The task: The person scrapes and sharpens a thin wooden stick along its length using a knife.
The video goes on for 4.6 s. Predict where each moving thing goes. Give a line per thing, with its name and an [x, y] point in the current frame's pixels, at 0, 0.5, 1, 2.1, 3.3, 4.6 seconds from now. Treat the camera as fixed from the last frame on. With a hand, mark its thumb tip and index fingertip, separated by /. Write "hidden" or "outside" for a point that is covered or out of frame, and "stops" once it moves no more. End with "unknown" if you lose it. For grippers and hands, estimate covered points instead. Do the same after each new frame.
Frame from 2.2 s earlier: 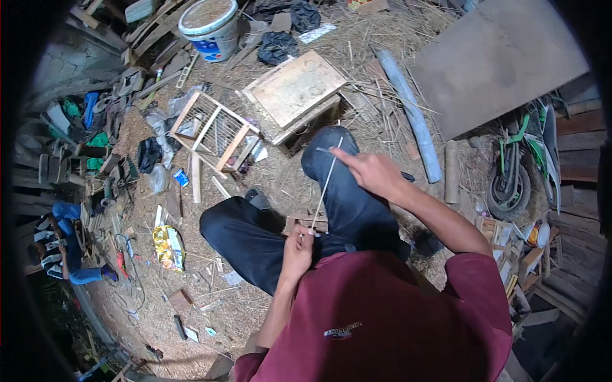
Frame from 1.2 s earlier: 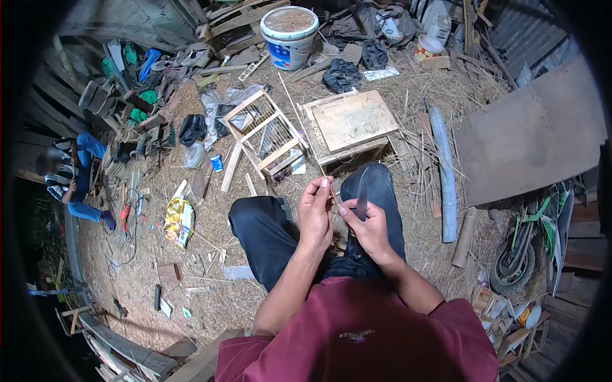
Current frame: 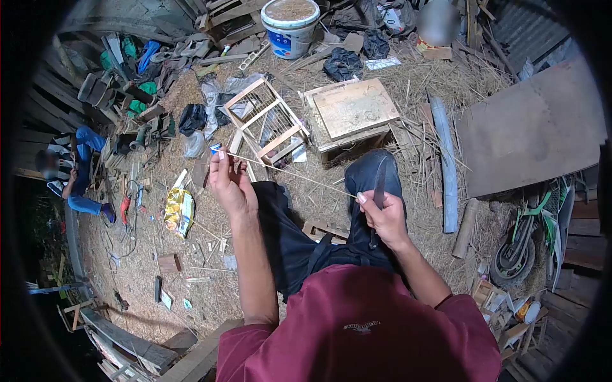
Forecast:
thin wooden stick: [290, 175] [309, 185] [364, 169] [373, 180] [342, 205] [370, 189]
black-handled knife: [378, 199] [389, 190] [414, 181] [401, 191] stops
left hand: [219, 155]/[221, 148] [264, 159]/[261, 146] [341, 193]/[343, 194] [365, 190]/[369, 198] [316, 237]/[318, 247] [358, 203]/[357, 214]
right hand: [361, 197]/[358, 201] [371, 192]/[371, 194] [397, 165]/[401, 167] [393, 191]/[392, 183] [398, 185]/[395, 159] [393, 193]/[380, 170]

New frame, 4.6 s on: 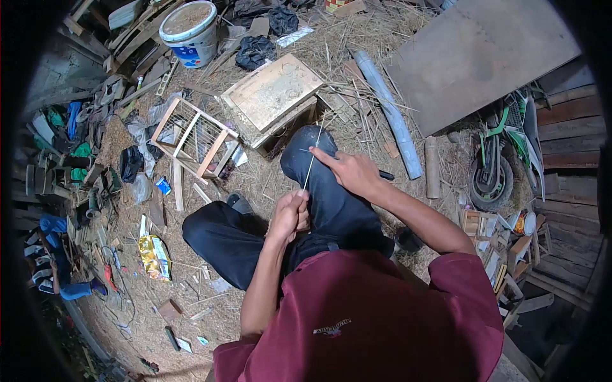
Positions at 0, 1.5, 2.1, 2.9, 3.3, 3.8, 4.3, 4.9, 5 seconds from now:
thin wooden stick: [309, 172] [311, 172] [296, 185] [288, 185] [308, 171] [300, 171] [299, 180] [308, 175] [309, 174]
black-handled knife: [346, 163] [343, 171] [347, 161] [351, 160] [351, 160] [357, 157] [363, 150] [342, 172] [352, 159]
left hand: [302, 191]/[305, 202] [305, 188]/[307, 196] [284, 223]/[290, 232] [279, 230]/[285, 239] [296, 208]/[301, 220] [292, 213]/[299, 222] [288, 224]/[295, 230] [296, 211]/[301, 212] [295, 210]/[301, 211]
right hand: [336, 166]/[312, 148] [331, 174]/[309, 159] [334, 158]/[320, 137] [334, 156]/[320, 135] [338, 161]/[320, 144] [341, 155]/[325, 137] [348, 149]/[332, 129] [335, 168]/[315, 153] [339, 159]/[321, 142]

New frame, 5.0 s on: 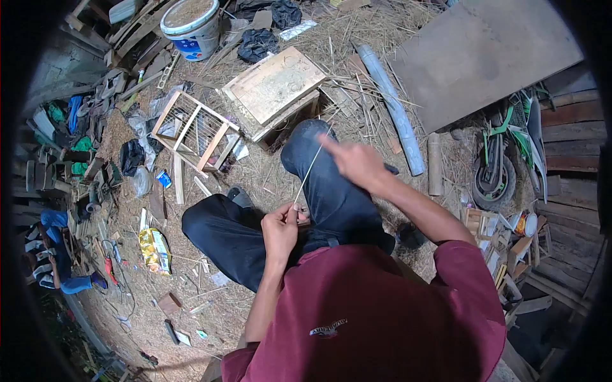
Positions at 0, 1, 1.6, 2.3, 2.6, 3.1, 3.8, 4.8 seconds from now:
thin wooden stick: [310, 169] [310, 162] [307, 166] [306, 173] [302, 179] [301, 183] [300, 184] [308, 156]
black-handled knife: [354, 155] [363, 139] [354, 146] [358, 148] [359, 142] [352, 153] [351, 147] [351, 147]
left hand: [295, 205]/[301, 207] [296, 200]/[299, 199] [293, 204]/[296, 202] [290, 213]/[291, 212] [286, 226]/[289, 225] [286, 228]/[291, 228] [284, 227]/[291, 228] [298, 181]/[304, 185]
right hand: [340, 154]/[322, 137] [345, 141]/[330, 122] [335, 146]/[320, 126] [341, 145]/[324, 127] [343, 141]/[328, 120] [340, 156]/[324, 137] [334, 146]/[315, 128] [336, 147]/[317, 131]

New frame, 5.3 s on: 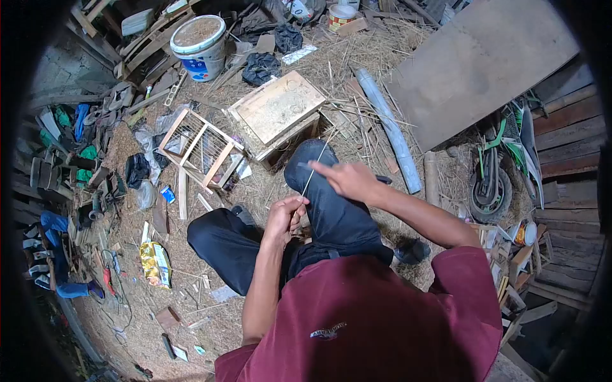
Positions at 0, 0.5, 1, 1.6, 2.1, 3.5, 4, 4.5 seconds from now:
thin wooden stick: [311, 176] [309, 178] [309, 174] [191, 118] [136, 112] hidden hidden hidden
black-handled knife: [344, 172] [342, 179] [370, 136] [269, 172] [219, 129] hidden hidden hidden
left hand: [300, 198]/[306, 202] [298, 199]/[305, 203] [298, 195]/[305, 200] [218, 152]/[225, 144] [109, 109]/[112, 103] unknown
right hand: [332, 175]/[314, 161] [331, 184]/[310, 172] [358, 124]/[355, 110] [249, 176]/[251, 177] [203, 132]/[206, 134] unknown

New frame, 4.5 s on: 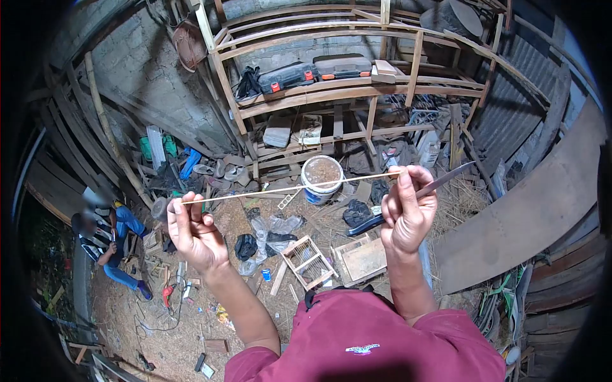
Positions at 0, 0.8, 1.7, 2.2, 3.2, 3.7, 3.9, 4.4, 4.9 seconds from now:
thin wooden stick: [290, 188] [276, 209] [300, 254] [300, 246] [342, 302] [333, 321] [327, 314] [336, 305] [331, 310]
black-handled knife: [411, 198] [353, 192] [337, 263] [324, 257] [355, 304] [357, 299] stops
left hand: [175, 211]/[178, 200] [221, 233]/[219, 229] [306, 272]/[308, 273] [304, 262]/[306, 263] [340, 307]/[341, 308] [326, 340]/[328, 343] [326, 329]/[328, 331] [334, 311]/[337, 314] [330, 321]/[334, 324]
right hand: [405, 177]/[409, 167] [343, 174]/[346, 171] [335, 252]/[336, 252] [323, 254]/[320, 256] [348, 305]/[353, 304] [352, 299]/[355, 298] [349, 298]/[347, 293] [348, 303]/[340, 298] [348, 298]/[342, 291]

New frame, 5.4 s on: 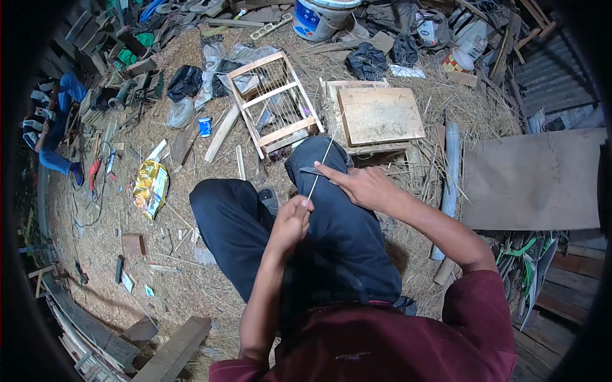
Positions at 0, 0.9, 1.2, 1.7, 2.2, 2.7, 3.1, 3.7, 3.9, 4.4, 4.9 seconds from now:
thin wooden stick: [315, 183] [309, 182] [310, 182] [291, 209] [311, 181] [299, 194] [308, 184] [293, 202] [307, 189] [302, 223] [309, 191]
left hand: [307, 199]/[312, 208] [305, 191]/[306, 193] [297, 212]/[299, 217] [270, 268]/[271, 273] [298, 212]/[296, 216] [281, 249]/[278, 251] [290, 230]/[287, 231] [277, 259]/[278, 264] [302, 210]/[305, 218] [279, 277]/[282, 282] [299, 218]/[305, 226]
right hand: [340, 184]/[318, 166] [331, 185]/[308, 167] [335, 181]/[316, 161] [336, 161]/[328, 135] [334, 189]/[314, 170] [338, 163]/[328, 137] [335, 182]/[318, 162] [330, 181]/[315, 157] [332, 187]/[311, 169] [339, 180]/[322, 159] [335, 192]/[312, 174]

